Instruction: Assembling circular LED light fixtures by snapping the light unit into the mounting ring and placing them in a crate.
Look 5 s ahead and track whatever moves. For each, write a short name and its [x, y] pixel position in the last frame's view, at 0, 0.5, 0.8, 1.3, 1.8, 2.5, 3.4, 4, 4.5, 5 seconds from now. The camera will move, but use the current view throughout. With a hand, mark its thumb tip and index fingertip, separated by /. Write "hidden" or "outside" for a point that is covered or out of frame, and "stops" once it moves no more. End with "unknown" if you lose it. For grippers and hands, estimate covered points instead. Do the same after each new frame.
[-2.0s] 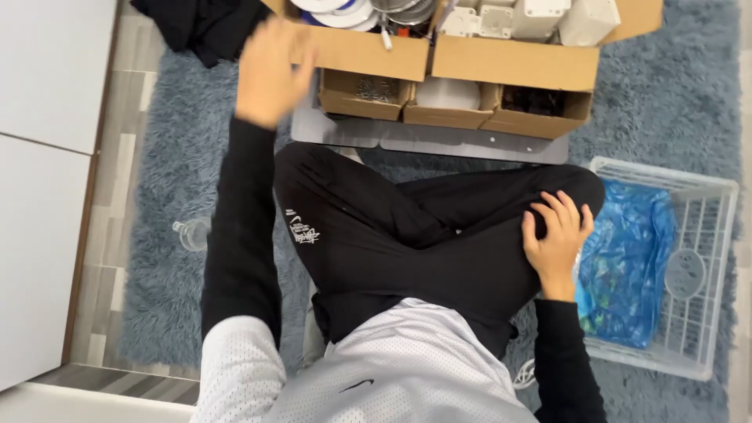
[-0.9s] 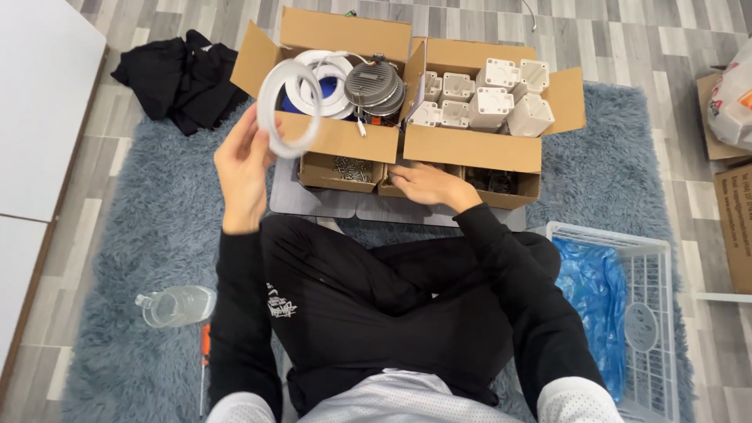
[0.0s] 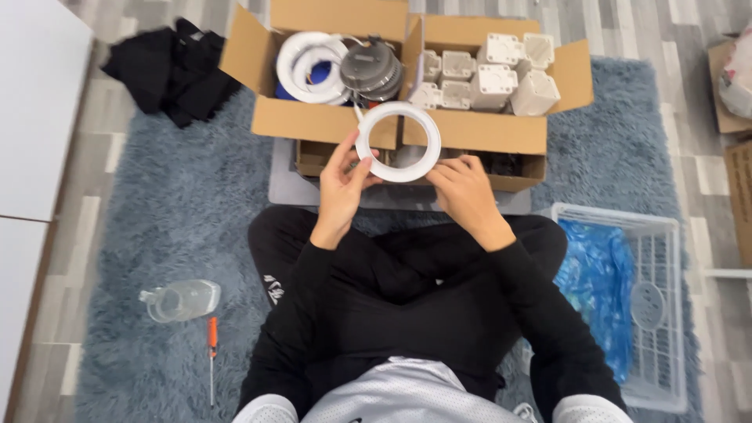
white mounting ring: [398, 141] [421, 146] [424, 145] [422, 145] [422, 137] [432, 138] stops
frosted diffuser disc: [418, 160] [469, 136] [427, 140] [422, 145] [423, 138] [430, 131] [430, 131] [430, 131] [430, 131] hidden
gray ribbed LED unit with cable: [368, 67] [368, 67] [368, 67] [368, 67] [368, 67] [368, 48] [379, 168] [418, 196] [434, 158] [431, 144]
left hand: [367, 159]/[356, 130] [408, 180]/[388, 147] [422, 200]/[393, 150] [424, 191]/[394, 151] [419, 193]/[391, 152] [388, 63]/[343, 29] [394, 194]/[378, 136] [430, 219]/[390, 186] [421, 166]/[410, 126] [421, 154]/[416, 124]
right hand: [438, 175]/[423, 172] [497, 148]/[507, 126] [448, 147]/[451, 131] [437, 154]/[449, 130] [431, 171]/[446, 143] [449, 182]/[477, 147] [410, 225]/[435, 181] [426, 214]/[450, 180] [456, 162]/[455, 141] [450, 152]/[453, 130]

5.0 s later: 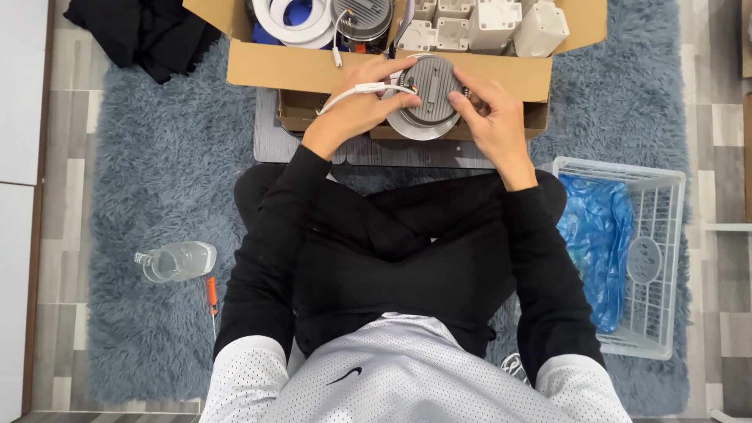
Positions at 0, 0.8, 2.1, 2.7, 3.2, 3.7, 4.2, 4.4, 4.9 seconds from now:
white mounting ring: [424, 103] [423, 93] [444, 99] [448, 104] [492, 219] [466, 233] [459, 241] [453, 240] [445, 236]
gray ribbed LED unit with cable: [430, 89] [426, 89] [441, 93] [441, 91] [459, 200] [446, 221] [442, 229] [438, 228] [427, 227]
left hand: [419, 102]/[414, 66] [414, 101]/[409, 67] [436, 137]/[453, 60] [431, 129]/[446, 55] [465, 240]/[484, 172] [459, 256]/[463, 181] [460, 264]/[464, 192] [452, 260]/[456, 193] [438, 249]/[441, 185]
right hand: [452, 99]/[456, 73] [445, 99]/[449, 76] [443, 94]/[452, 73] [450, 100]/[470, 68] [456, 251]/[508, 145] [454, 265]/[489, 166] [447, 265]/[468, 166] [443, 260]/[458, 163] [428, 286]/[461, 189]

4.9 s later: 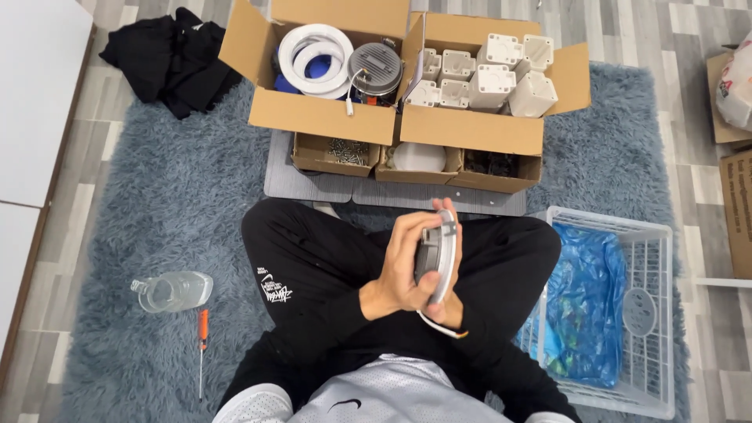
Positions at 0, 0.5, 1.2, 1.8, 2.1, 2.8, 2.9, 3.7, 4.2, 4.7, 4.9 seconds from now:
white mounting ring: [445, 256] [448, 255] [468, 240] [685, 279] [649, 269] [612, 265] [616, 262] [613, 236] stops
white mounting ring: [315, 58] [315, 58] [315, 58] [315, 58] [315, 58] [315, 58] [315, 58] [328, 52] [320, 57] [388, 129] [391, 127]
frosted diffuser disc: hidden hidden [467, 241] [684, 282] [648, 270] [612, 266] [615, 262] [612, 250] [610, 239] stops
gray ribbed LED unit with cable: [428, 256] [431, 256] [455, 221] [662, 268] [644, 267] [609, 266] [612, 262] hidden hidden hidden hidden
left hand: [438, 275]/[440, 218] [449, 269]/[445, 224] [458, 228]/[481, 207] [481, 291]/[484, 272] [467, 285]/[470, 274] [451, 235]/[455, 224] [420, 168]/[422, 152] [342, 83]/[332, 78] [309, 81]/[310, 73] [357, 135]/[368, 131] [362, 136]/[372, 131]
right hand: [428, 315]/[458, 223] [435, 289]/[431, 249] [484, 247]/[483, 224] [685, 293]/[695, 286] [657, 280]/[672, 291] [628, 274]/[620, 277] [623, 270]/[644, 282] [593, 143]/[599, 126] [407, 146]/[408, 158] [393, 147]/[410, 155] [402, 154]/[412, 155]

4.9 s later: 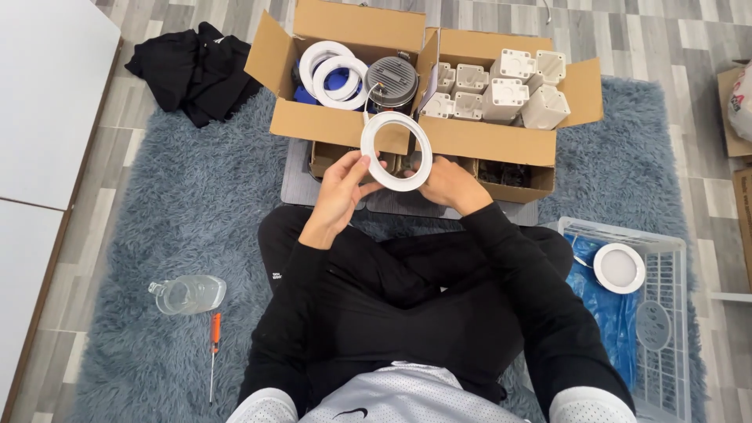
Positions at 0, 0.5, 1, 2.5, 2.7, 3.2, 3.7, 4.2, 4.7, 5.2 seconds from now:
white mounting ring: [396, 150] [407, 150] [425, 158] [443, 153] [444, 154] [459, 151] [451, 148] [451, 148] [439, 162] [438, 163]
frosted diffuser disc: hidden [439, 163] [449, 156] [438, 152] [437, 154] [445, 149] [444, 133] hidden hidden hidden
gray ribbed LED unit with cable: [391, 80] [391, 80] [391, 80] [388, 74] [388, 75] [395, 87] [439, 166] [440, 156] stops
left hand: [366, 159]/[377, 153] [374, 160]/[376, 146] [403, 179]/[385, 150] [398, 102]/[387, 47] [393, 106]/[387, 48] [428, 110]/[380, 48] [447, 182]/[412, 132] [434, 158]/[418, 120] [431, 155]/[425, 135] [427, 158]/[421, 140]
right hand: [406, 174]/[416, 174] [473, 168]/[461, 152] [472, 157]/[482, 139] [445, 177]/[459, 154] [454, 180]/[465, 159] [457, 183]/[463, 159] [451, 186]/[461, 167] [471, 160]/[468, 140] [452, 167]/[464, 144] [446, 170]/[460, 152]

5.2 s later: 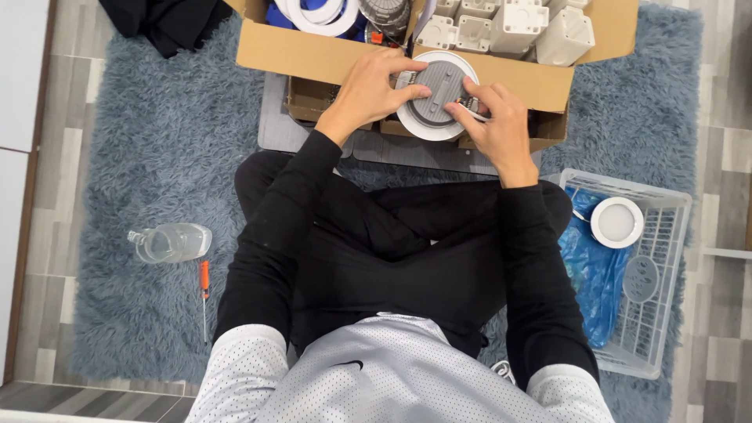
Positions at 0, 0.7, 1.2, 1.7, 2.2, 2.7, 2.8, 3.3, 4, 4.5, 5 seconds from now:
white mounting ring: [437, 96] [442, 95] [450, 105] [478, 186] [466, 214] [459, 224] [454, 223] [449, 220] [527, 219] [530, 205] [509, 211]
gray ribbed LED unit with cable: [438, 92] [435, 95] [445, 105] [449, 185] [440, 212] [434, 221] [430, 219] [429, 210] [500, 213] [508, 199] [488, 205]
left hand: [428, 92]/[422, 70] [429, 110]/[442, 65] [434, 137]/[462, 77] [452, 215]/[479, 148] [453, 237]/[464, 174] [450, 241]/[450, 185] [445, 237]/[446, 181] [435, 221]/[443, 179] [512, 221]/[515, 183] [514, 206]/[520, 177] [494, 220]/[502, 179]
right hand: [449, 107]/[466, 85] [447, 108]/[463, 89] [442, 114]/[458, 94] [437, 243]/[498, 137] [429, 262]/[484, 163] [448, 252]/[467, 173] [447, 244]/[460, 171] [409, 279]/[459, 182] [489, 262]/[527, 186] [494, 241]/[533, 177] [477, 253]/[513, 179]

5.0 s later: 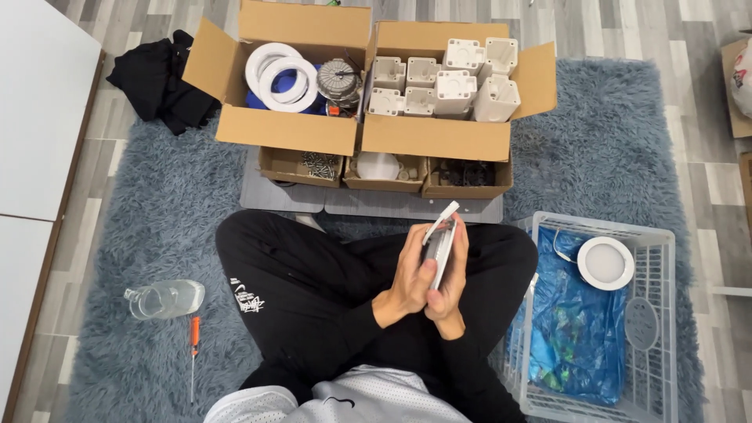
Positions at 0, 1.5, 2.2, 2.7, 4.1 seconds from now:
white mounting ring: [444, 254] [566, 256] [558, 252] [545, 244] [545, 244]
white mounting ring: [288, 85] [288, 85] [288, 85] [284, 81] [318, 181]
frosted diffuser disc: hidden [566, 256] [556, 252] [544, 245] [544, 245]
left hand: [432, 263]/[447, 224] [469, 290]/[473, 279] [416, 298]/[427, 289] [304, 92]/[294, 74] [281, 194]/[301, 178]
right hand: [426, 297]/[457, 223] [592, 264]/[597, 265] [562, 258]/[575, 265] [548, 252]/[555, 240] [356, 174]/[371, 175]

